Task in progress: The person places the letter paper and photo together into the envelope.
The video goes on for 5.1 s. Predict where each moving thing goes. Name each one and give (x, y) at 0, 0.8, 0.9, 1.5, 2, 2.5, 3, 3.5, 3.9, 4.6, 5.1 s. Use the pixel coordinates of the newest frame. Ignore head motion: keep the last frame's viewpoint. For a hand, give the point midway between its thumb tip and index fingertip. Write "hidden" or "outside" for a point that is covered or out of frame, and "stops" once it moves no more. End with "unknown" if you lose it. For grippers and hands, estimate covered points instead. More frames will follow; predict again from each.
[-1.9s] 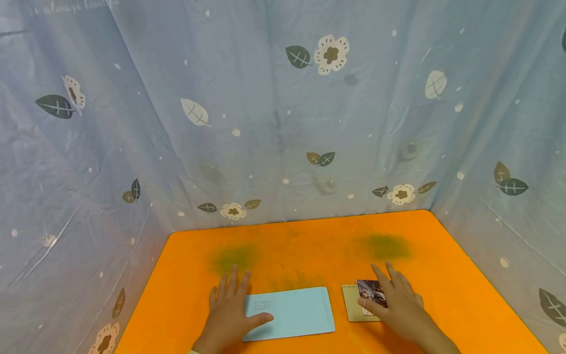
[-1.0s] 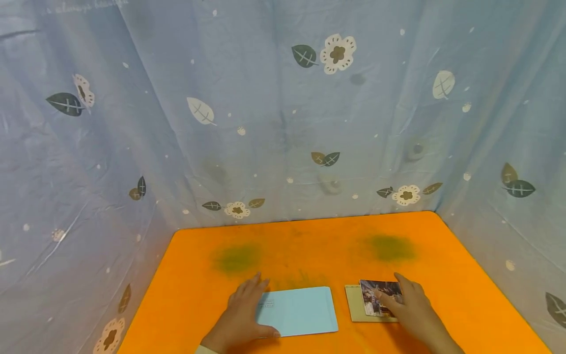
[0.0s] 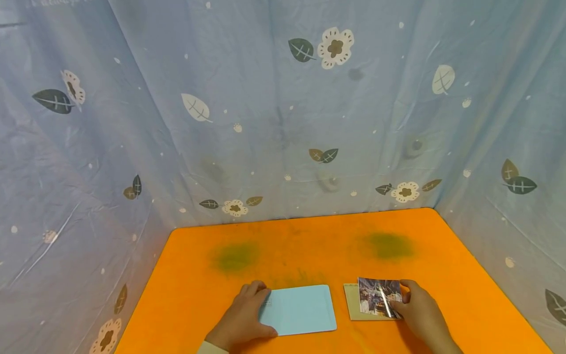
glossy color photo: (381, 298) (376, 299) (376, 300) (369, 299) (365, 297) (363, 296) (358, 298) (355, 303) (351, 305) (346, 304) (344, 305)
right hand: (399, 295) (397, 299) (396, 299) (390, 299) (388, 297) (387, 297) (381, 300) (375, 303) (372, 306) (368, 305) (366, 308)

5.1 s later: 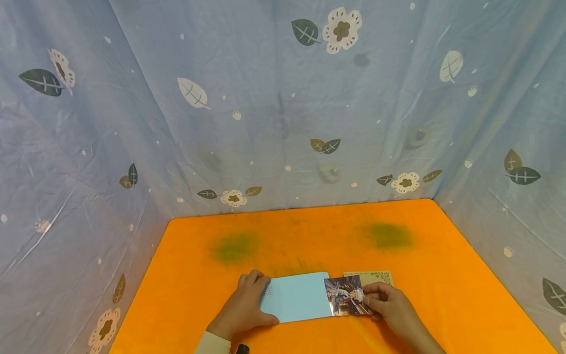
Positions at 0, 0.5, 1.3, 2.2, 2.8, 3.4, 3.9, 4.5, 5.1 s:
glossy color photo: (344, 295) (341, 296) (337, 296) (335, 296) (334, 295) (333, 296) (333, 295) (331, 294) (329, 289)
right hand: (366, 298) (364, 298) (359, 300) (355, 300) (351, 302) (346, 306) (344, 308) (340, 308) (335, 310)

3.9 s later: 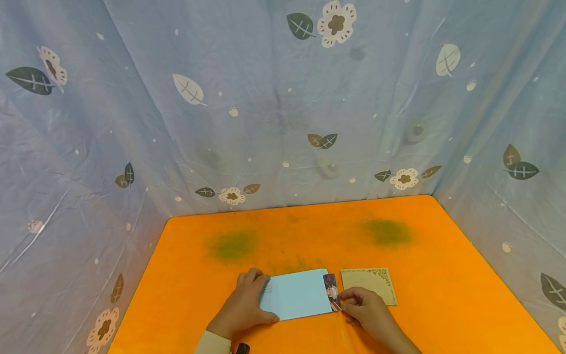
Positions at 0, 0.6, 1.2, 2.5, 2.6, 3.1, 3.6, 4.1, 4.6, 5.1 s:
right hand: (342, 305) (338, 305) (333, 307) (331, 310) (332, 309) (335, 305) (343, 299) (353, 296) (364, 292) (372, 289)

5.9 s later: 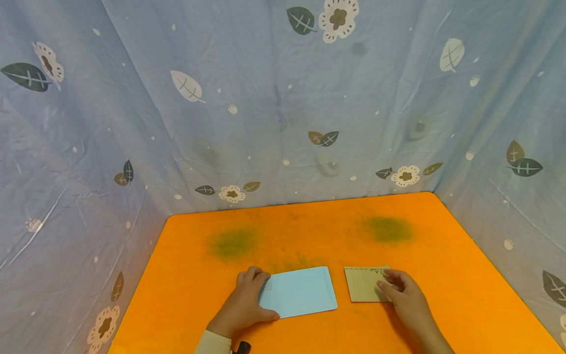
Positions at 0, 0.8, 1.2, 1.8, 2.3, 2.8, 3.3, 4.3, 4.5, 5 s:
tan folded letter paper: (370, 284) (367, 285) (365, 285) (357, 289) (355, 291) (355, 291) (357, 293) (359, 283) (357, 283) (353, 285)
right hand: (384, 277) (390, 275) (386, 277) (382, 283) (379, 288) (380, 290) (379, 290) (384, 288) (381, 289) (378, 290)

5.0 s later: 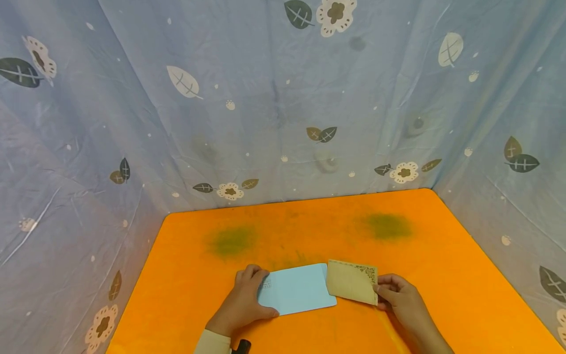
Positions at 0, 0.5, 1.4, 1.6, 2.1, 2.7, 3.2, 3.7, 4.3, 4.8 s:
tan folded letter paper: (352, 282) (349, 284) (346, 285) (346, 284) (342, 285) (341, 285) stops
right hand: (377, 287) (375, 286) (373, 284) (372, 281) (370, 284) (366, 285) (369, 281) (368, 278) (366, 279) (361, 281)

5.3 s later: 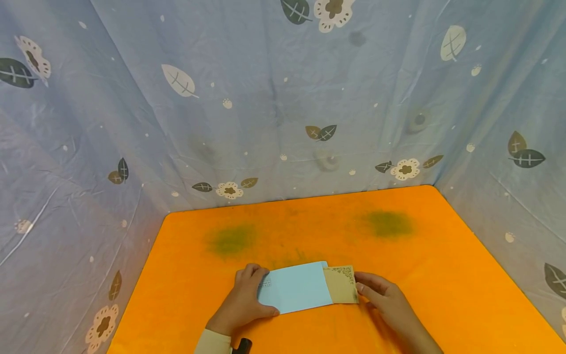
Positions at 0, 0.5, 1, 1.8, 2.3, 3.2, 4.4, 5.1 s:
right hand: (358, 281) (356, 281) (354, 284) (353, 284) (352, 285) (351, 286) (347, 286) (344, 287)

